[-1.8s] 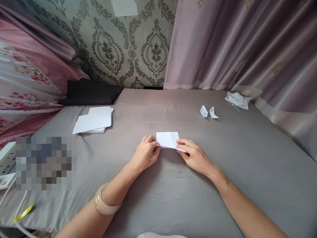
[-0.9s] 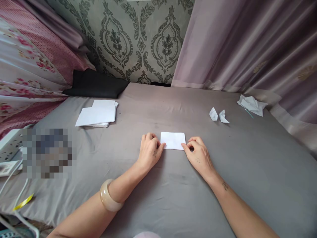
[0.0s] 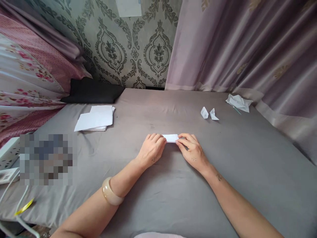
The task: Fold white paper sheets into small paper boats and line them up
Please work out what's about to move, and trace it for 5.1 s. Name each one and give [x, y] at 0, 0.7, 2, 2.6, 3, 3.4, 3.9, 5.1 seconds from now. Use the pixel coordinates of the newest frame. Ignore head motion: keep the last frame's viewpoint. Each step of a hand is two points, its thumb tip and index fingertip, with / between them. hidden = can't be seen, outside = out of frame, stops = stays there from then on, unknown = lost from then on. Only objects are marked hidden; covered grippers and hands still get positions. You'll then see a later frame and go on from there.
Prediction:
folded white paper sheet: [170, 138] [175, 164] [167, 131] [173, 132] [168, 138] [168, 140] [169, 137] [168, 137]
left hand: [166, 143]/[166, 144] [175, 150]/[170, 159] [165, 139]/[162, 133] [158, 143]/[165, 138] [156, 147]/[164, 144] [159, 149]/[164, 149] [160, 139]/[158, 144] [159, 137]/[157, 144]
right hand: [179, 143]/[175, 143] [176, 147]/[174, 152] [178, 141]/[177, 141] [181, 148]/[176, 147] [181, 151]/[175, 146] [179, 152]/[173, 146] [178, 140]/[180, 147] [177, 138]/[181, 145]

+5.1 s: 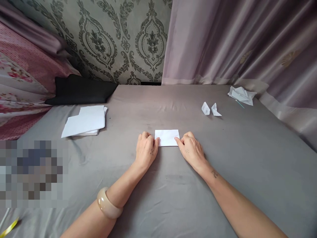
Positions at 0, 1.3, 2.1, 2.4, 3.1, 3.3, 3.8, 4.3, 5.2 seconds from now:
left hand: [157, 139]/[155, 146] [158, 143]/[162, 144] [160, 144]/[161, 141] [160, 144]/[161, 141] [165, 145]/[160, 140] [156, 146]/[159, 140] [157, 144]/[156, 139] [150, 148]/[158, 140] [158, 149]/[166, 146]
right hand: [177, 138]/[181, 146] [178, 144]/[171, 144] [164, 145]/[173, 138] [171, 146]/[174, 139] [184, 147]/[176, 140] [184, 147]/[176, 141] [186, 142]/[184, 140] [183, 139]/[182, 137] [178, 145]/[181, 143]

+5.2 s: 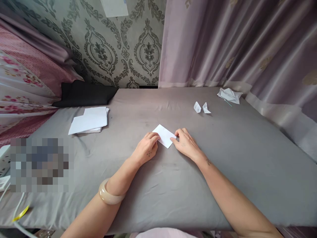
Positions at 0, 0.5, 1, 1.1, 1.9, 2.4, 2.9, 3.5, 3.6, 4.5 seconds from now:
left hand: [155, 142]/[162, 139] [156, 143]/[164, 136] [152, 138]/[163, 134] [153, 138]/[164, 133] [158, 147]/[164, 146] [160, 139]/[160, 143] [159, 139]/[158, 145] stops
right hand: [173, 138]/[175, 137] [175, 135]/[174, 132] [175, 142]/[171, 128] [176, 140]/[168, 130] [176, 147]/[166, 145] [170, 138]/[172, 144] [170, 137]/[174, 143] stops

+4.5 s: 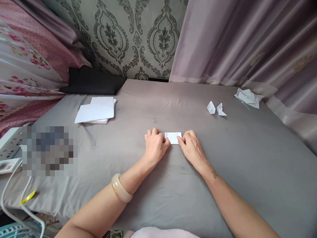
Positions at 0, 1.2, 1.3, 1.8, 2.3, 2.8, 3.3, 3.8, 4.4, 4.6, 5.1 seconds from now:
folded white paper sheet: [173, 138] [173, 138] [173, 138] [174, 138] [174, 138] [176, 135] [170, 133] stops
left hand: [165, 139]/[163, 145] [161, 149]/[167, 144] [160, 149]/[167, 144] [160, 148]/[167, 147] [164, 137]/[163, 137] [166, 140]/[170, 139] [161, 145]/[168, 135] [163, 147]/[169, 142] [165, 144]/[166, 145] stops
right hand: [179, 137]/[182, 143] [168, 154]/[169, 141] [170, 153]/[171, 141] [179, 149]/[179, 144] [182, 143]/[184, 137] [182, 141]/[180, 131] [180, 141]/[173, 138] [179, 144]/[170, 136] [177, 146]/[174, 144] [177, 142]/[175, 145] [176, 140]/[177, 144]

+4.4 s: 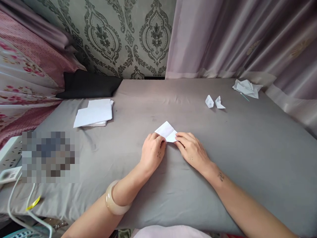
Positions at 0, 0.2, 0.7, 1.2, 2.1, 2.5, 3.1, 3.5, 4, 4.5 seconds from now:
folded white paper sheet: [166, 132] [167, 131] [167, 131] [167, 131] [168, 132] [167, 131] [168, 132] [169, 132] [157, 123] [171, 127]
left hand: [164, 141]/[166, 142] [164, 140]/[165, 142] [164, 139]/[163, 142] [164, 139]/[163, 143] [164, 138]/[159, 128] [164, 139]/[159, 127] [155, 139]/[157, 129] [160, 137]/[159, 129] [152, 126]/[149, 118] [167, 141]/[169, 132]
right hand: [176, 142]/[173, 141] [177, 139]/[175, 142] [176, 136]/[177, 141] [176, 136]/[177, 140] [177, 136]/[176, 137] [176, 145]/[169, 141] [162, 153]/[167, 140] [167, 150]/[173, 142] [175, 141]/[179, 129] [184, 136]/[177, 127]

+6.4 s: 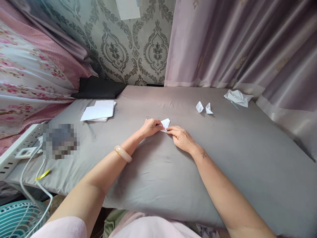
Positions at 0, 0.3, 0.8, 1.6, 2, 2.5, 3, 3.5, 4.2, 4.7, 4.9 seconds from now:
left hand: [164, 127]/[162, 130] [165, 128]/[161, 131] [164, 127]/[160, 129] [160, 126]/[158, 128] [160, 125]/[158, 128] [162, 125]/[158, 127] [163, 122]/[158, 128] [164, 124]/[158, 127] [162, 123]/[158, 126] [170, 145]/[167, 132] [172, 147]/[165, 132]
right hand: [175, 135]/[165, 134] [175, 135]/[164, 134] [173, 135]/[162, 133] [173, 136]/[163, 133] [172, 135]/[162, 135] [171, 133]/[165, 136] [171, 133]/[164, 135] [168, 132]/[163, 134] [165, 131]/[160, 131] stops

